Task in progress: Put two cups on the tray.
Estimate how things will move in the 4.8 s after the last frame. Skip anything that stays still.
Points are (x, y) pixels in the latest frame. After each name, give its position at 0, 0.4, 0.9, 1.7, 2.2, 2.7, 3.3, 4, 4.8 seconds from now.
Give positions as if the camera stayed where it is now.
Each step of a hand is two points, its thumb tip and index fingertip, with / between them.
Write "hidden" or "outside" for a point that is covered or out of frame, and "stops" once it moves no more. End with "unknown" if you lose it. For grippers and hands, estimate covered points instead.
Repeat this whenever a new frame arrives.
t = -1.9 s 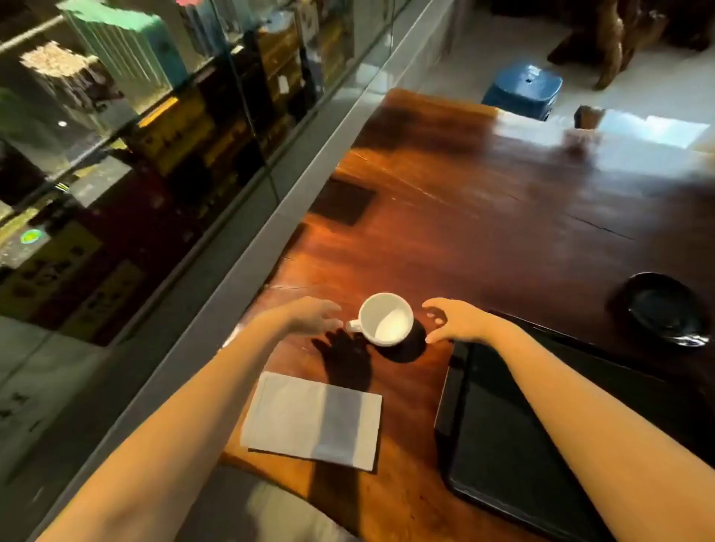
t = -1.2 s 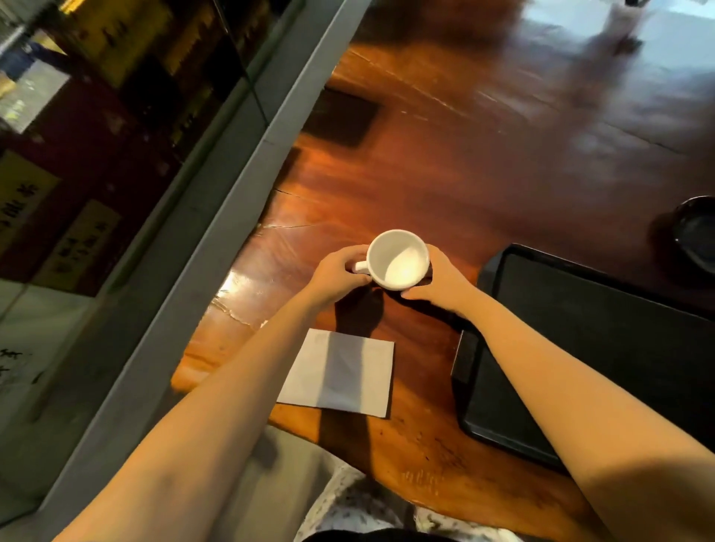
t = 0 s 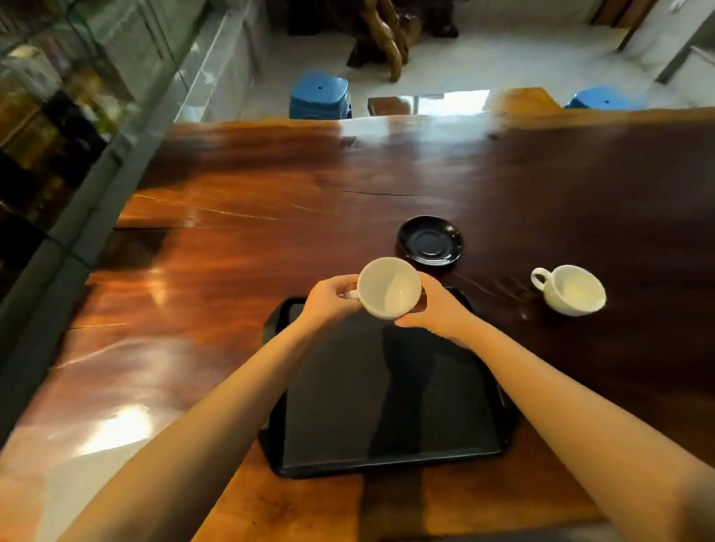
small white cup: (389, 288) (435, 313) stops
wide white cup: (573, 291) (573, 291) (573, 291) (573, 291) (573, 291) (573, 291) (566, 281) (562, 234) (397, 256)
left hand: (373, 301)/(369, 277) (415, 327)/(414, 305) (418, 325)/(416, 307) (415, 268)/(420, 275) (528, 292)/(519, 297) (539, 291)/(529, 295) (536, 277)/(541, 271) (536, 239)/(524, 229) (372, 268)/(367, 253)
right hand: (396, 323)/(393, 275) (445, 345)/(441, 303) (451, 337)/(448, 297) (508, 335)/(497, 327) (588, 341)/(576, 330) (602, 320)/(586, 298) (589, 304)/(565, 272) (590, 260)/(560, 219) (425, 284)/(406, 229)

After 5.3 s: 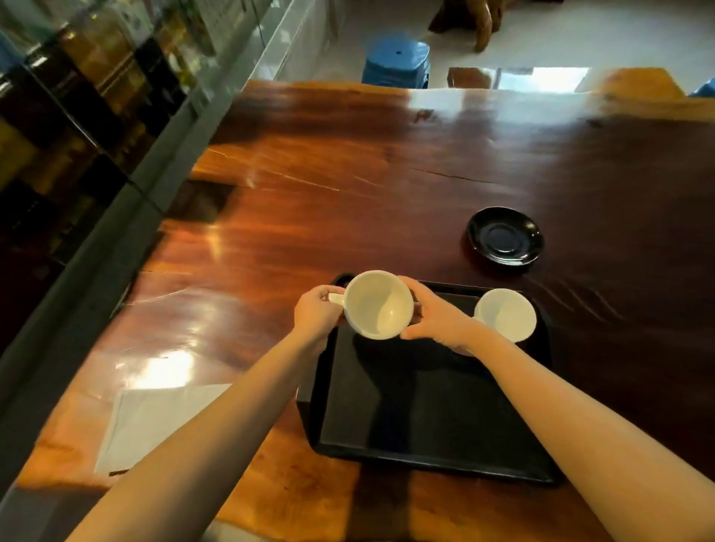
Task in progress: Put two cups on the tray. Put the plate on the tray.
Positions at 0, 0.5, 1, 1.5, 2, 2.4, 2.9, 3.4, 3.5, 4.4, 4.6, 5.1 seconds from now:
wide white cup: (378, 305) (393, 314) stops
black plate: (505, 237) (505, 237) (505, 237) (505, 237) (505, 237) (501, 239) (509, 229) (520, 185) (515, 187) (383, 379) (381, 393) (382, 394)
left hand: (347, 313)/(350, 297) (368, 325)/(367, 311) (358, 313)/(358, 295) (428, 234)/(431, 239) (477, 221)/(472, 221) (472, 231)/(471, 225) (475, 226)/(477, 221) (473, 190)/(481, 179) (466, 193)/(471, 180) (327, 384)/(338, 364) (334, 399)/(343, 383) (335, 400)/(343, 383)
right hand: (398, 340)/(387, 284) (417, 347)/(407, 295) (424, 335)/(426, 301) (508, 275)/(500, 256) (556, 244)/(551, 238) (543, 235)/(530, 228) (551, 228)/(535, 220) (574, 184)/(554, 174) (573, 182)/(552, 171) (440, 377)/(423, 352) (433, 390)/(417, 369) (429, 391)/(414, 371)

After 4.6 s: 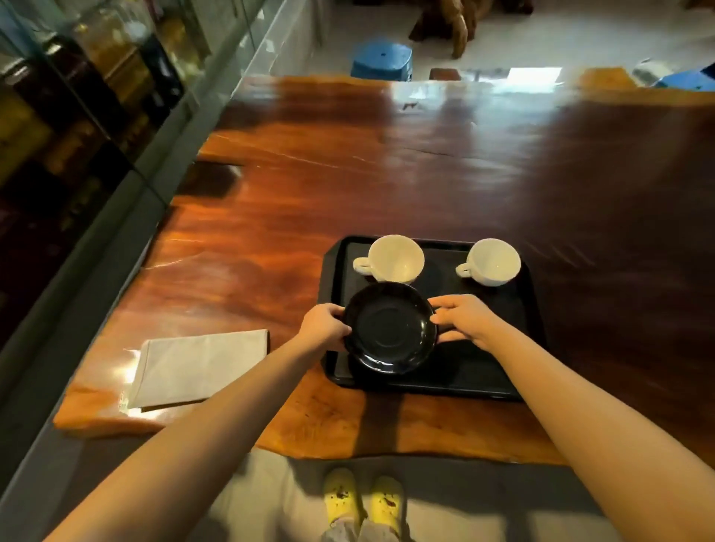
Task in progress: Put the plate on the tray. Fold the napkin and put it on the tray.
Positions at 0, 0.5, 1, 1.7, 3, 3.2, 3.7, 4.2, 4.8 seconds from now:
black plate: (389, 327) (388, 335) (392, 336) (391, 342) stops
white cloth napkin: (201, 368) (201, 368) (201, 368) (201, 368) (204, 366) (206, 362) (203, 358) (203, 362) (180, 357)
left hand: (347, 333)/(355, 321) (347, 340)/(352, 328) (347, 332)/(350, 342) (283, 274)/(275, 279) (178, 366)/(174, 341) (178, 359)/(175, 331) (240, 345)/(237, 320) (210, 333)/(201, 305) (187, 381)/(196, 342)
right hand: (436, 319)/(420, 305) (431, 327)/(417, 313) (426, 330)/(426, 308) (368, 259)/(373, 257) (223, 366)/(232, 334) (232, 367)/(247, 333) (232, 394)/(257, 355) (279, 397)/(254, 364) (233, 357)/(218, 358)

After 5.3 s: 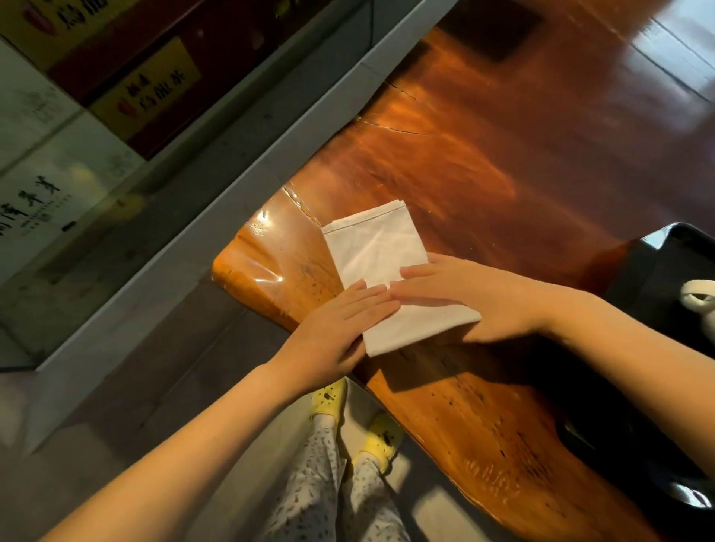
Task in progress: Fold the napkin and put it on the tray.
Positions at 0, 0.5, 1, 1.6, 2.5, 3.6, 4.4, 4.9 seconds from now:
white cloth napkin: (389, 277) (391, 284) (385, 268) (382, 248) (375, 250) (383, 249) (399, 236) (404, 247)
left hand: (378, 333)/(395, 298) (371, 339)/(378, 300) (365, 308)/(370, 295) (344, 252)/(346, 274) (342, 256)/(321, 250) (371, 237)/(363, 207) (385, 198)/(380, 207) (376, 198)/(387, 226)
right hand: (443, 332)/(394, 290) (431, 307)/(395, 286) (442, 289)/(416, 286) (419, 249)/(429, 266) (413, 236)/(426, 209) (389, 265)/(392, 208) (429, 220)/(450, 210) (442, 212)/(438, 236)

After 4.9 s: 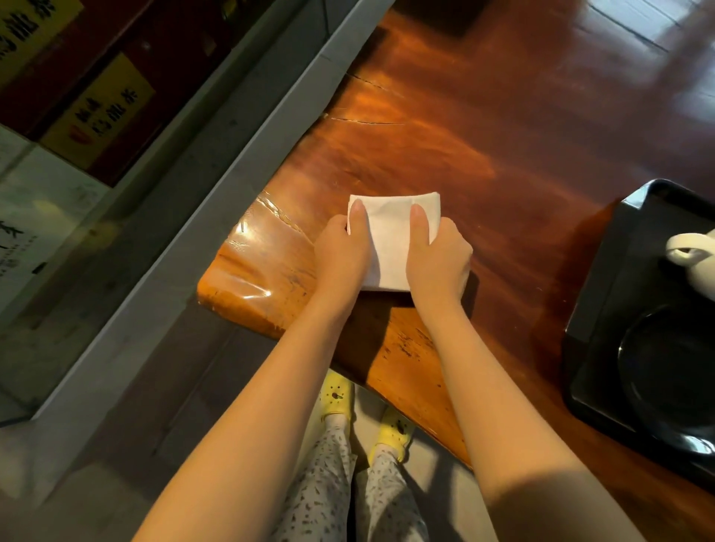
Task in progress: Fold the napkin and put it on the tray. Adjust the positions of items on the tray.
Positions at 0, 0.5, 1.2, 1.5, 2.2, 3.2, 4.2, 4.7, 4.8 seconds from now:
white cloth napkin: (390, 241) (401, 248) (636, 256) outside outside outside outside outside outside
left hand: (354, 197)/(370, 223) (357, 213)/(370, 228) (603, 178)/(590, 200) outside outside outside outside outside outside
right hand: (423, 202)/(422, 225) (447, 210)/(429, 247) outside/(678, 249) outside outside outside outside outside outside

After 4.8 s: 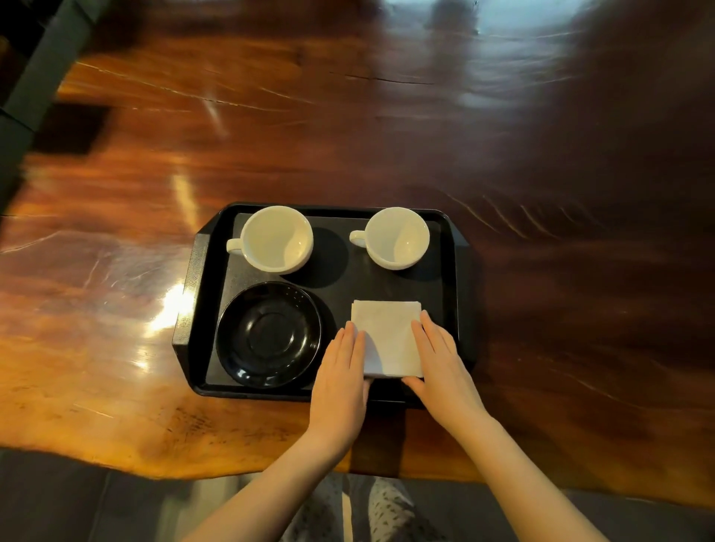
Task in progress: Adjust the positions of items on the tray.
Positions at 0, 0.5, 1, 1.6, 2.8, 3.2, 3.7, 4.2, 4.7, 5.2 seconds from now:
left hand: (370, 385)/(359, 333) (358, 380)/(355, 341) (363, 358)/(353, 317) (236, 255)/(215, 229) (223, 312)/(234, 300) (229, 311)/(236, 295) (233, 350)/(231, 319) (209, 354)/(213, 331) (348, 334)/(355, 302) (383, 362)/(393, 326)
right hand: (398, 369)/(415, 311) (395, 361)/(413, 308) (389, 365)/(411, 303) (290, 283)/(319, 238) (324, 314)/(328, 336) (350, 308)/(357, 295) (360, 349)/(382, 308) (421, 327)/(433, 297) (400, 279)/(437, 241) (390, 266)/(415, 227)

